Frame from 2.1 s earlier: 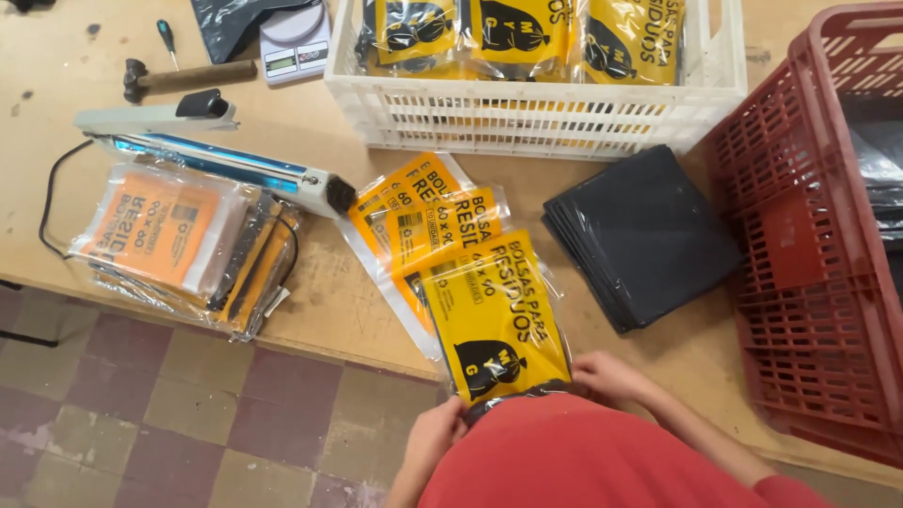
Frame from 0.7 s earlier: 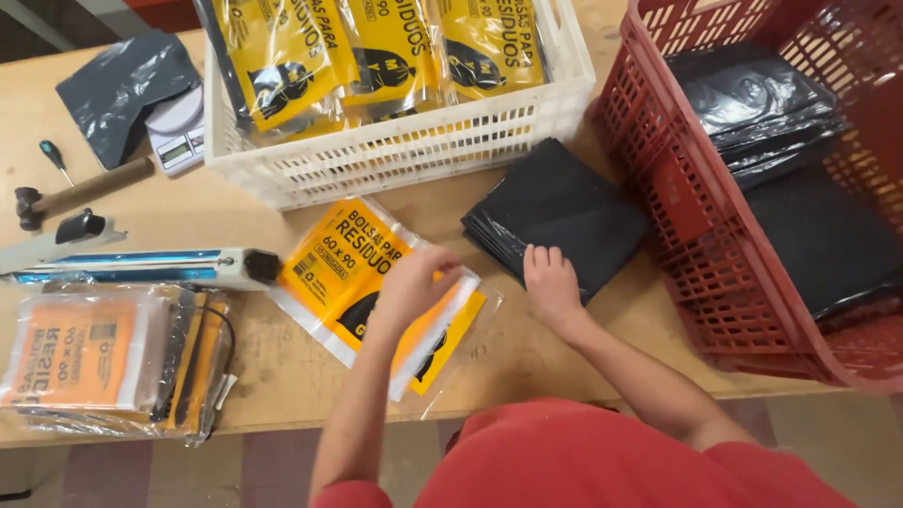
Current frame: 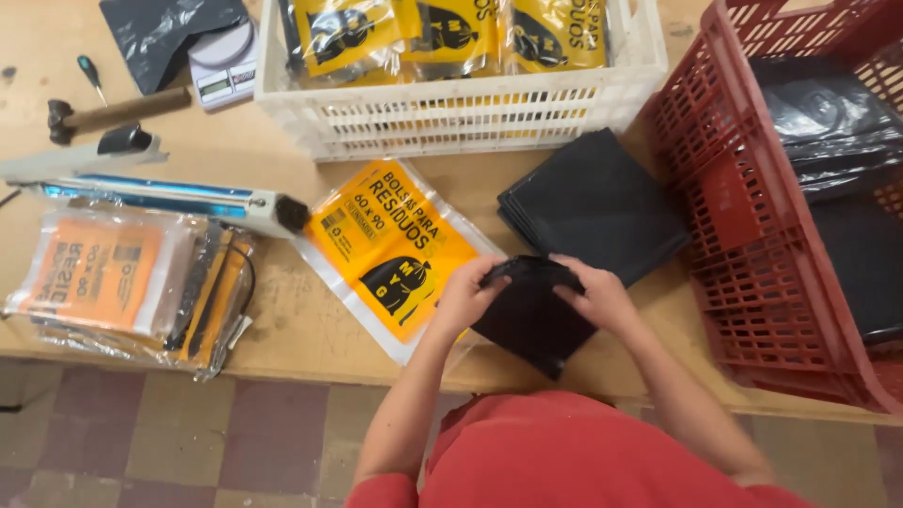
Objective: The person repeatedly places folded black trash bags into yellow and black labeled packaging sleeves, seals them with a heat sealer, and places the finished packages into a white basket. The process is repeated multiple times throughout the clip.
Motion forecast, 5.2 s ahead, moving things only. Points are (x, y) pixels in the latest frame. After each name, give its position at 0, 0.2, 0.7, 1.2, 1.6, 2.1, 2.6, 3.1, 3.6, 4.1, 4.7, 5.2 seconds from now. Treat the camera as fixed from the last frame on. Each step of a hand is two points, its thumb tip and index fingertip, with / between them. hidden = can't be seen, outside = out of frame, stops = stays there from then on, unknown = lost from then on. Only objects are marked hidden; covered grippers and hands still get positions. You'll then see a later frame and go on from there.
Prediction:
folded black trash bag: (533, 312) (545, 293) (508, 328) (507, 322) (474, 328) (479, 337) (462, 336) (477, 363) hidden hidden hidden hidden
yellow printed packaging sleeve: (391, 250) (391, 250) (389, 242) (391, 237) (387, 234) (389, 232) (387, 230) (445, 305) (484, 302) outside (345, 58) (345, 58)
folded black trash bag: (595, 206) (595, 206) (595, 206) (595, 206) (595, 206) (595, 206) (595, 206) (595, 206) (595, 206) (595, 206) (590, 211) (536, 306)
left hand: (509, 279)/(508, 269) (444, 282)/(442, 269) (424, 288)/(417, 284) (417, 277)/(419, 286) (416, 280)/(406, 274) (430, 270)/(428, 274) (405, 299)/(403, 291) (420, 398)/(425, 386) (426, 360)/(433, 314) outside (491, 233)/(474, 229) (500, 276)/(503, 266)
right hand: (556, 291)/(561, 257) (579, 276)/(577, 262) (548, 314)/(546, 305) (547, 309)/(547, 299) (506, 311)/(501, 300) (513, 322)/(509, 307) (476, 242)/(481, 242) (522, 324)/(538, 334) (509, 339)/(518, 356) (561, 274)/(564, 246) (552, 284)/(550, 280) (556, 278)/(562, 253)

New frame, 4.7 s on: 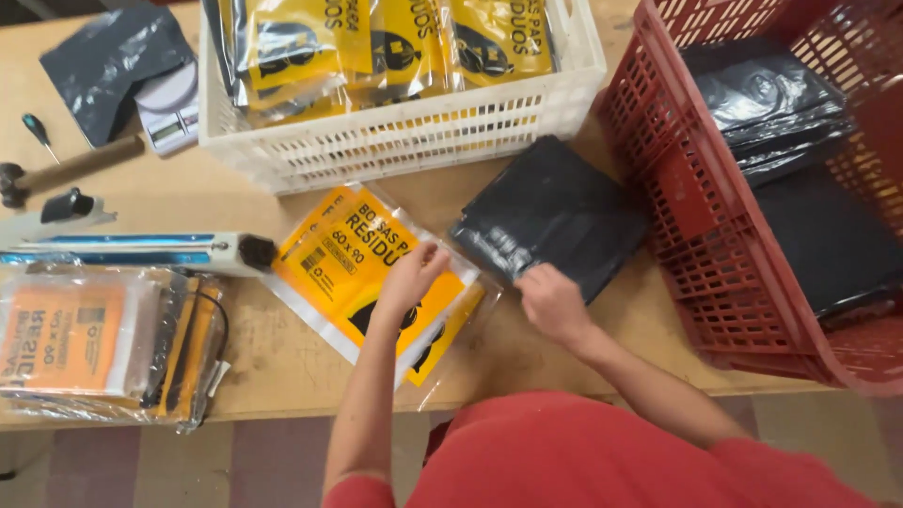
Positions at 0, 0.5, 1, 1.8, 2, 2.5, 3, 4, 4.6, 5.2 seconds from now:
folded black trash bag: (550, 219) (508, 322) (518, 313) (507, 339) (511, 333) (510, 339) (503, 352) (459, 339) (469, 407) (384, 145)
yellow printed packaging sleeve: (370, 274) (370, 274) (357, 272) (366, 264) (365, 265) (361, 269) (371, 265) (358, 264) (460, 333) (346, 113)
yellow printed packaging sleeve: hidden hidden hidden hidden hidden hidden hidden hidden (402, 280) (437, 304)
left hand: (453, 255)/(438, 251) (467, 296)/(469, 286) (404, 333)/(395, 326) (417, 305)/(408, 308) (430, 311)/(408, 305) (400, 312)/(399, 307) (421, 302)/(412, 307) (392, 335)/(384, 325) (435, 427)/(424, 415) (288, 121)/(299, 111)
right hand: (524, 295)/(521, 291) (525, 290)/(528, 264) (558, 297)/(554, 289) (549, 326)/(548, 319) (554, 319)/(552, 313) (553, 321)/(549, 314) (547, 332)/(544, 323) (452, 255)/(455, 260) (526, 373)/(540, 380) (518, 293)/(519, 272)

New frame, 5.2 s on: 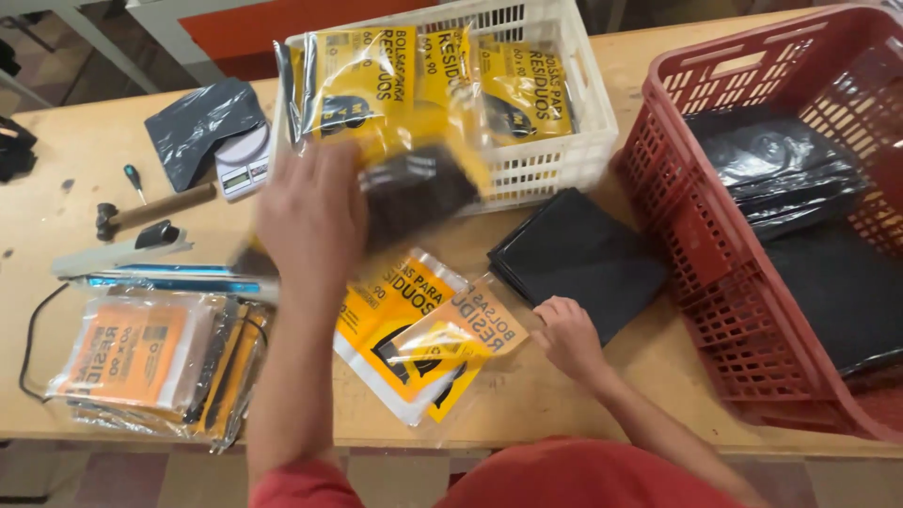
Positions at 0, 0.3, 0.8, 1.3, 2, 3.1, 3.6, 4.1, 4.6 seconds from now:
yellow printed packaging sleeve: (388, 162) (384, 80) (423, 120) stops
folded black trash bag: (581, 262) (581, 262) (578, 259) (560, 331) (572, 334) (528, 371) (536, 376) (516, 382) (476, 395)
yellow printed packaging sleeve: (459, 332) (459, 332) (466, 343) (444, 331) (451, 337) (400, 301) (395, 294) stops
left hand: (343, 167)/(352, 159) (411, 91)/(406, 84) (489, 318)/(484, 310) (510, 313)/(508, 300) (447, 386)/(443, 380) (439, 341)/(435, 342) (428, 344)/(435, 347) (422, 338)/(427, 339) (439, 341)/(430, 335)
right hand: (536, 331)/(538, 311) (554, 319)/(554, 299) (553, 305)/(550, 299) (553, 380)/(542, 358) (613, 314)/(609, 303) (566, 340)/(561, 327) (579, 348)/(573, 334) (557, 353)/(552, 340) (497, 357)/(491, 347)

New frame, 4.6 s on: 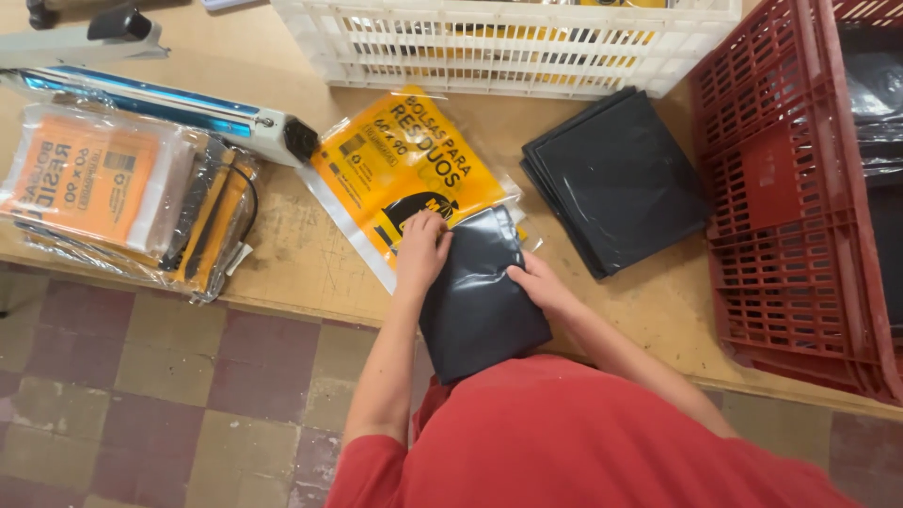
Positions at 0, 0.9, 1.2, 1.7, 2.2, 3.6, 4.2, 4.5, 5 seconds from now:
folded black trash bag: (480, 298) (476, 309) (486, 339) (478, 246) hidden hidden hidden hidden hidden
yellow printed packaging sleeve: (409, 176) (444, 246) (471, 269) (469, 203) outside stops
folded black trash bag: (618, 181) (618, 181) (618, 181) (618, 181) (626, 178) (548, 269) (537, 297) (529, 299) (545, 283)
yellow printed packaging sleeve: hidden hidden (430, 154) (430, 154) (430, 154) (407, 187) (406, 183) (415, 186) (406, 189)
left hand: (451, 237)/(443, 229) (419, 336)/(419, 320) (430, 357)/(427, 348) (424, 191)/(464, 157) (606, 76)/(598, 63) (434, 248)/(432, 249) (435, 226)/(434, 229) (434, 233)/(435, 226) (428, 260)/(431, 258)
right hand: (508, 264)/(503, 254) (525, 268)/(533, 276) (543, 326)/(550, 336) (581, 236)/(577, 247) (583, 238)/(582, 217) (591, 263)/(591, 253) (582, 290)/(580, 279) (572, 286)/(570, 274) (587, 276)/(584, 266)

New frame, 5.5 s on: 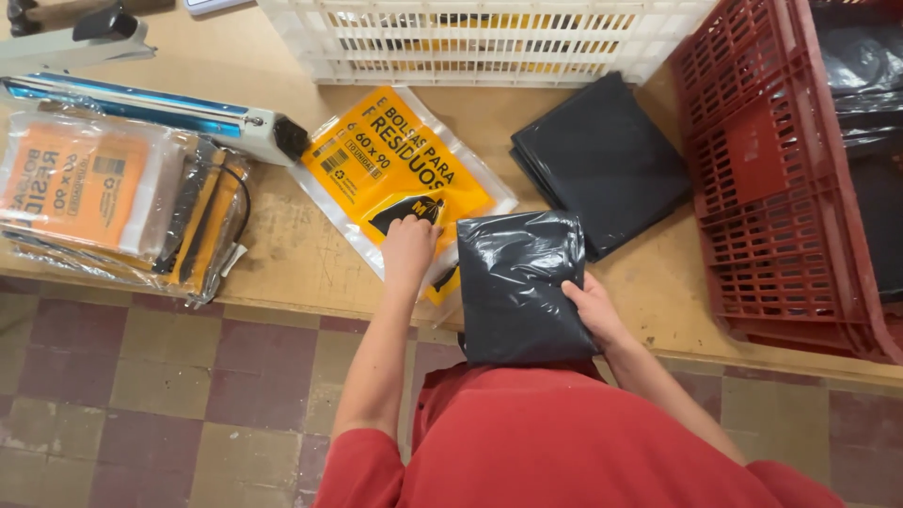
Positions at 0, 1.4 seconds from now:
folded black trash bag: (525, 288) (466, 281)
left hand: (441, 228)/(428, 238) (396, 289)/(392, 276)
right hand: (562, 280)/(560, 273) (473, 183)/(469, 199)

